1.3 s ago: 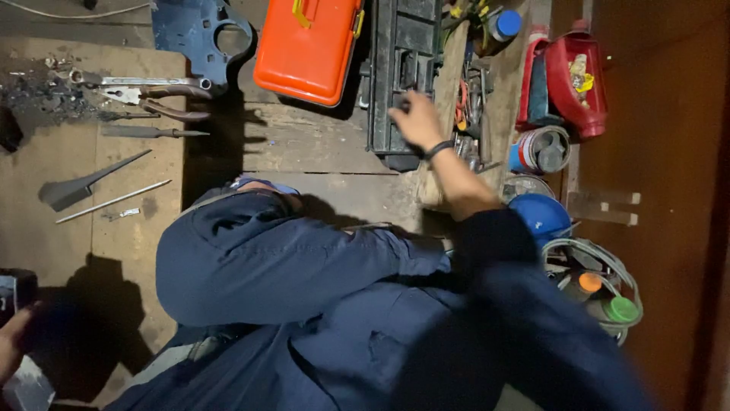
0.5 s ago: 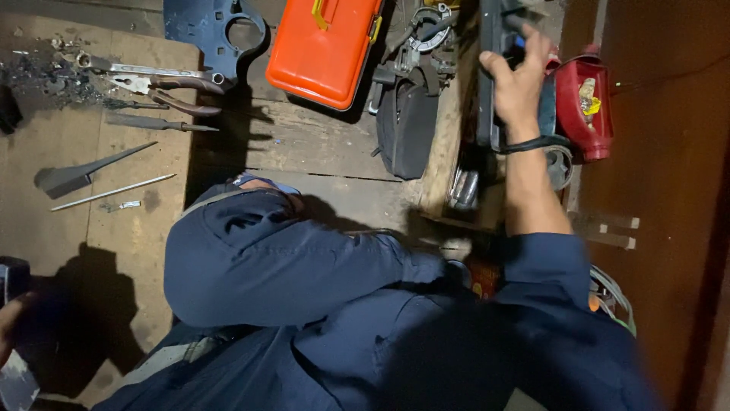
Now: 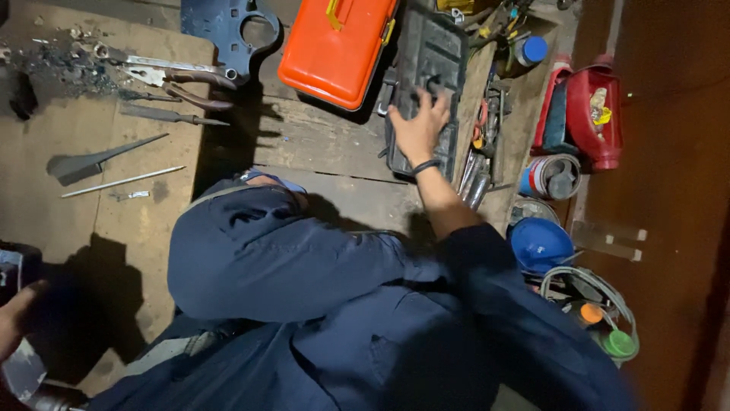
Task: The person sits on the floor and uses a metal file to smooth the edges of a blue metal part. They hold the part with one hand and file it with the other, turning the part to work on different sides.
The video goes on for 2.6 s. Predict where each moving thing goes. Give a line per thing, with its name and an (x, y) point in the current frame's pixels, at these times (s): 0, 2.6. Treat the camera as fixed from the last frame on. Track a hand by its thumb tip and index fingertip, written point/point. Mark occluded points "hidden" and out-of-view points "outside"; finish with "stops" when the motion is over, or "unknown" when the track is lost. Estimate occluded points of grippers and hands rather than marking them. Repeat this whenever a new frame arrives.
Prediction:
black plastic toolbox with hinged lid: (427, 91) (455, 101)
blue and grey metal housing part: (18, 320) (56, 272)
left hand: (55, 267)/(66, 271) (91, 249)/(52, 201)
right hand: (391, 106)/(414, 90) (372, 83)/(372, 63)

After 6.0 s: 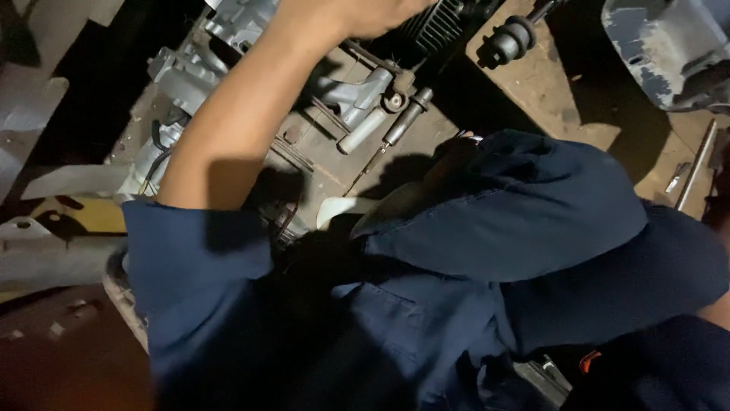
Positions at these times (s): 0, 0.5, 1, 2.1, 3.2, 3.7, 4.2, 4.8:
blue and grey metal housing part: (671, 51) (654, 73) (639, 92) outside outside outside outside outside

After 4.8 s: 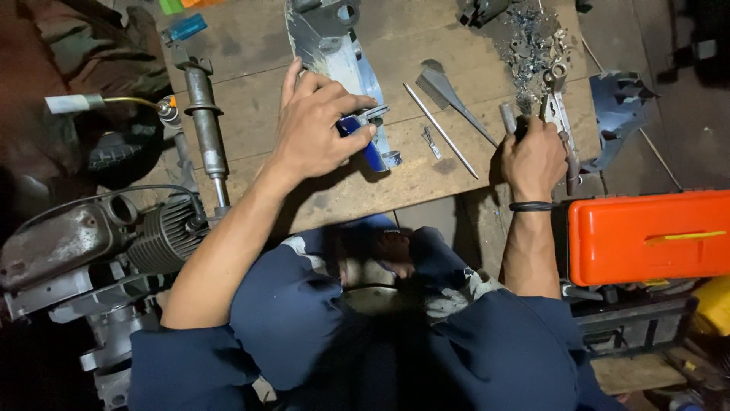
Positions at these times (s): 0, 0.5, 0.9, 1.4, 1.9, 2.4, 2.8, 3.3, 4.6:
flat metal file: (510, 123) (459, 137) (454, 151) (474, 140) (458, 144) (449, 149) (463, 141) (467, 141) (460, 114)
left hand: (376, 125)/(373, 105) (376, 128)/(373, 105) (380, 154)/(371, 104) (376, 154)/(369, 105) stops
right hand: (514, 133)/(528, 124) (463, 140)/(454, 142) (414, 148)/(432, 158) (415, 144)/(435, 145) (408, 149)/(430, 149) (398, 153)/(421, 151) (409, 144)/(435, 144) (407, 141)/(434, 141) (451, 141)/(473, 119)

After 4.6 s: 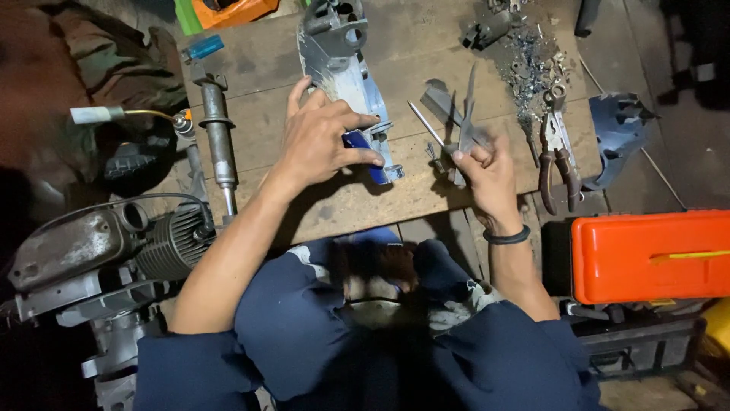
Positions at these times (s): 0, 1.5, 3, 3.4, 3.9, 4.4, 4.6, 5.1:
flat metal file: (465, 128) (474, 142) (470, 157) (463, 163) (476, 160) (465, 160) (468, 157) (476, 147)
right hand: (456, 154)/(477, 133) (434, 146)/(424, 155) (437, 160)/(434, 164) (434, 161)/(435, 163) (437, 160)/(435, 165) (431, 160)/(432, 165) (434, 157)/(436, 163) (435, 151)/(433, 157)

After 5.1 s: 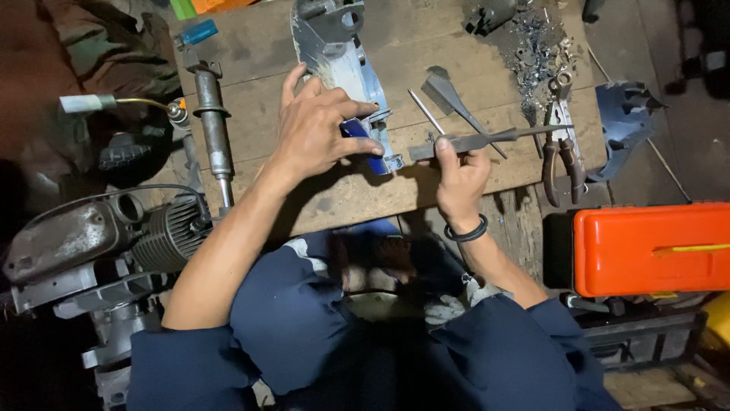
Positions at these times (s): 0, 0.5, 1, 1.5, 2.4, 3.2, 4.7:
flat metal file: (477, 140) (458, 139) (471, 134) (463, 136) (469, 135) (462, 140) (452, 140)
right hand: (435, 145)/(432, 150) (430, 143)/(425, 150) (427, 140)/(423, 148) (425, 142)/(424, 145) (428, 139)/(430, 141) (421, 144)/(421, 143) (414, 143)/(418, 144)

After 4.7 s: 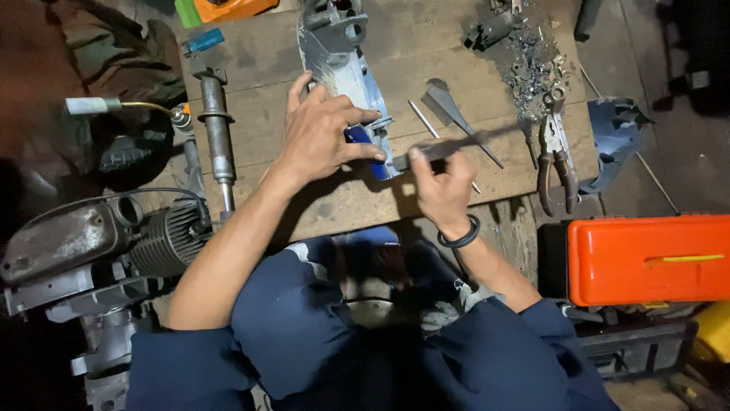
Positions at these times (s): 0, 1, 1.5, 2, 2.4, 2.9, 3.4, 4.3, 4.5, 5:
flat metal file: (452, 147) (456, 144) (462, 153) (456, 148) (454, 147) (464, 156) (458, 151) (450, 143) stops

